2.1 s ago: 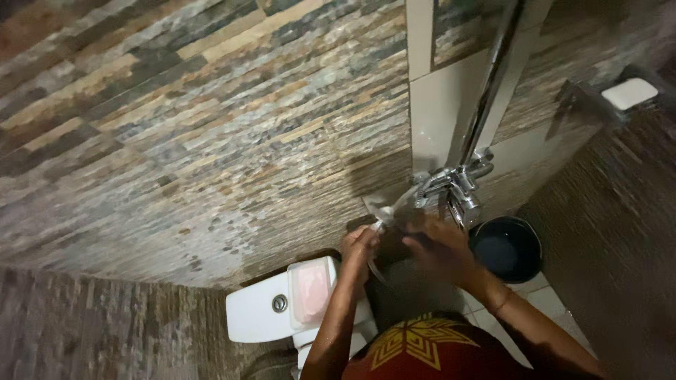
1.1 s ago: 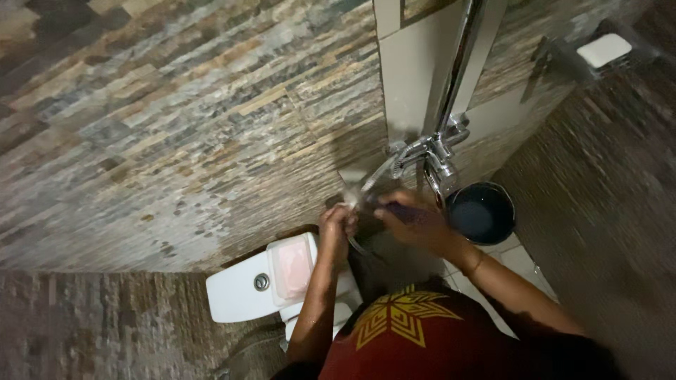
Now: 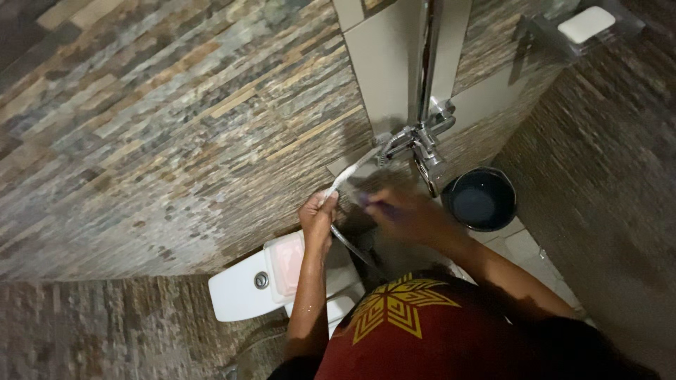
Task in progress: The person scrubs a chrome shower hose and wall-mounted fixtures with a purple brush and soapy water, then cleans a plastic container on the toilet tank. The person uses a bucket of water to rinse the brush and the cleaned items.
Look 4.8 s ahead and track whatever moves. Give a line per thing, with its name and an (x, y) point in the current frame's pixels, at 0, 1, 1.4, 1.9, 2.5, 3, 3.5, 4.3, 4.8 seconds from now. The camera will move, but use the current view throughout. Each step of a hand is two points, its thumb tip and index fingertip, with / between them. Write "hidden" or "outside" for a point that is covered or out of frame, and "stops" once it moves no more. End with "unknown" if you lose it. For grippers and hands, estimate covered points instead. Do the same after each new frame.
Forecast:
purple-handled paintbrush: (378, 207) (418, 179) (409, 174) (419, 174) (407, 191) (396, 179) (429, 166) (500, 105) (473, 141)
chrome shower hose: (331, 191) (348, 181) (346, 177) (353, 184) (356, 183) (351, 189) (357, 184) (366, 176) (368, 174)
left hand: (335, 194)/(336, 193) (353, 180)/(356, 184) (349, 181)/(351, 185) (349, 186)/(355, 189) (355, 189)/(361, 190) (346, 195)/(350, 191) (352, 188)/(357, 189) (361, 183)/(365, 180) (364, 182)/(366, 178)
right hand: (371, 208)/(373, 197) (407, 177)/(418, 170) (403, 176)/(409, 171) (406, 183)/(410, 170) (396, 197)/(401, 181) (382, 184)/(383, 170) (427, 170)/(420, 162) (482, 102)/(478, 108) (459, 136)/(464, 134)

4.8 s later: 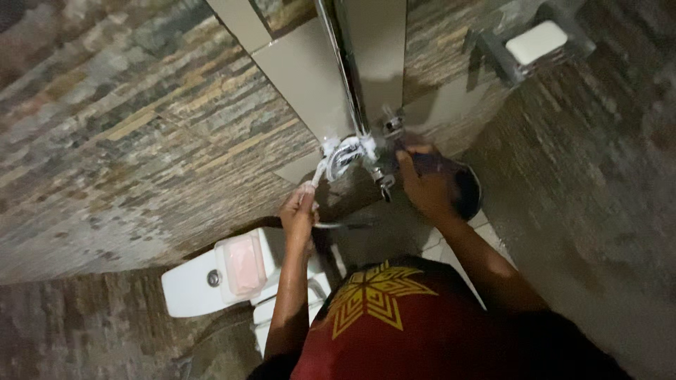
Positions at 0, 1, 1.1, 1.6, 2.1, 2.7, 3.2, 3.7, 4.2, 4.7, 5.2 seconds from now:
purple-handled paintbrush: (417, 160) (412, 121) (417, 127) (394, 125) (451, 142) (432, 142) (415, 144) (417, 103) (413, 119) (410, 134) (414, 124)
chrome shower hose: (315, 182) (313, 182) (315, 182) (320, 184) (326, 182) (321, 183) (323, 185) (327, 191) (320, 185) (315, 183) (321, 181)
left hand: (310, 190)/(314, 185) (309, 194)/(314, 192) (310, 193)/(315, 192) (320, 197)/(322, 190) (325, 196)/(327, 188) (319, 195)/(325, 192) (320, 199)/(321, 192) (321, 204)/(325, 201) (314, 205)/(320, 205) (310, 203)/(314, 198) (312, 201)/(317, 197)
right hand: (403, 154)/(409, 152) (419, 116)/(410, 105) (424, 137)/(415, 121) (389, 131)/(385, 119) (465, 137)/(460, 144) (452, 138)/(451, 148) (407, 145)/(402, 125) (411, 107)/(407, 103) (406, 122)/(403, 116) (403, 136)/(406, 128) (407, 134)/(406, 122)

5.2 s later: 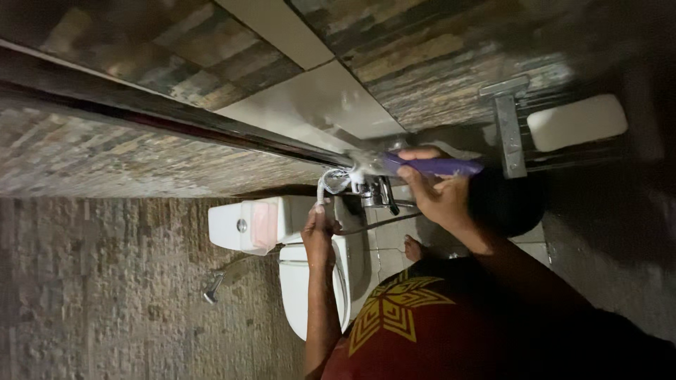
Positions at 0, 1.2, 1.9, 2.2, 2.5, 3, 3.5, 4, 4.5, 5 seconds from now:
purple-handled paintbrush: (410, 165) (418, 172) (407, 162) (402, 154) (408, 178) (396, 195) (394, 148) (392, 132) (386, 136) (417, 197)
left hand: (320, 207)/(328, 202) (330, 185)/(319, 169) (348, 176)/(346, 168) (342, 173)/(339, 168) (340, 184)/(334, 162) (351, 179)/(346, 159) (352, 171)/(351, 176) (292, 161)/(304, 160) (302, 177)/(328, 161) (360, 179)/(364, 172)
right hand: (400, 174)/(401, 162) (406, 182)/(408, 168) (397, 168)/(399, 156) (385, 159)/(388, 149) (401, 183)/(404, 173) (390, 196)/(389, 186) (385, 155)/(385, 145) (382, 137)/(381, 127) (376, 139)/(375, 126) (404, 200)/(409, 193)

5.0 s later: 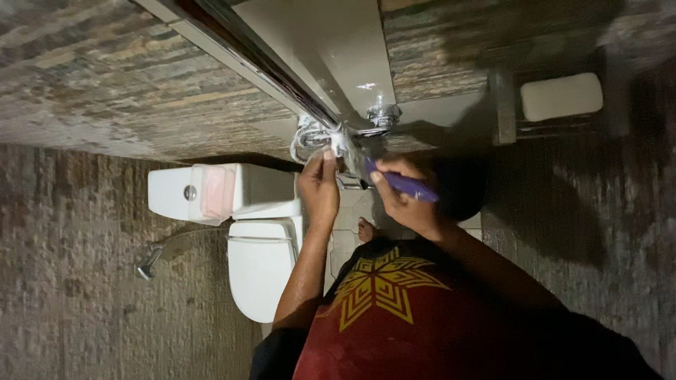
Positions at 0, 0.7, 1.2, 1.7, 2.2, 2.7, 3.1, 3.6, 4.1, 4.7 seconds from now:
purple-handled paintbrush: (389, 177) (389, 184) (378, 202) (395, 179) (399, 166) (411, 149) (435, 130) (400, 152) (407, 158) (386, 163)
left hand: (332, 154)/(336, 148) (342, 159)/(346, 157) (342, 160)/(345, 153) (349, 156)/(360, 153) (349, 150)/(359, 146) (348, 154)/(349, 146) (350, 155)/(355, 161) (348, 152)/(356, 153) stops
right hand: (376, 179)/(382, 173) (371, 180)/(371, 175) (382, 217)/(377, 211) (397, 187)/(396, 180) (385, 167)/(387, 160) (406, 151)/(407, 140) (438, 140)/(442, 132) (411, 149)/(408, 156) (416, 155)/(416, 163) (397, 156)/(392, 160)

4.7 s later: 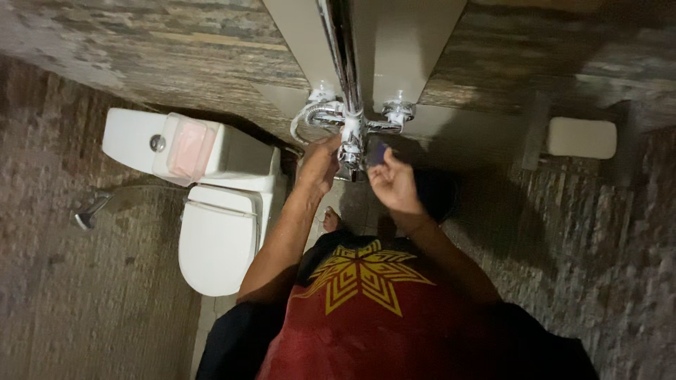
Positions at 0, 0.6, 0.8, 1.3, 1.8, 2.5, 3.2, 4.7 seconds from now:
purple-handled paintbrush: (377, 154) (406, 161) (405, 166) (386, 176) (399, 181) (319, 181) hidden (340, 183)
left hand: (344, 134)/(351, 135) (347, 135)/(353, 136) (346, 134)/(348, 130) (342, 136)/(348, 133) (344, 135)/(350, 147) (325, 124)/(345, 129) (329, 126)/(346, 134) (353, 154)/(366, 145)
right hand: (390, 150)/(383, 153) (415, 162)/(413, 164) (408, 168)/(409, 162) (374, 178)/(377, 169) (386, 162)/(385, 159) (308, 187)/(313, 177) (304, 176)/(313, 165) (344, 197)/(336, 198)

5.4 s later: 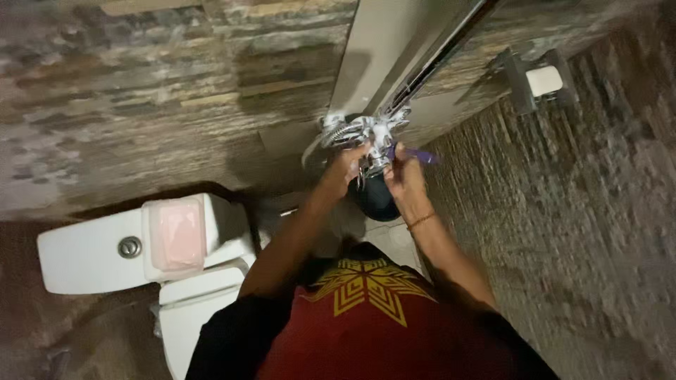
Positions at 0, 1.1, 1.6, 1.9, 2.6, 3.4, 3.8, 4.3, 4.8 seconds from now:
purple-handled paintbrush: (407, 154) (426, 162) (413, 165) (418, 173) (387, 203) (385, 200) (363, 214) (408, 186) (379, 179)
left hand: (358, 147)/(368, 145) (363, 163)/(365, 170) (361, 153)/(370, 158) (363, 158)/(376, 162) (364, 154)/(371, 167) (338, 165)/(342, 164) (339, 172)/(345, 173) (328, 172)/(337, 170) (336, 167)/(340, 170)
right hand: (401, 145)/(397, 141) (417, 156)/(420, 157) (417, 162)/(412, 162) (429, 173)/(425, 174) (391, 200)/(390, 203) (374, 194)/(382, 189) (356, 210)/(358, 203) (393, 180)/(399, 180) (374, 170)/(371, 171)

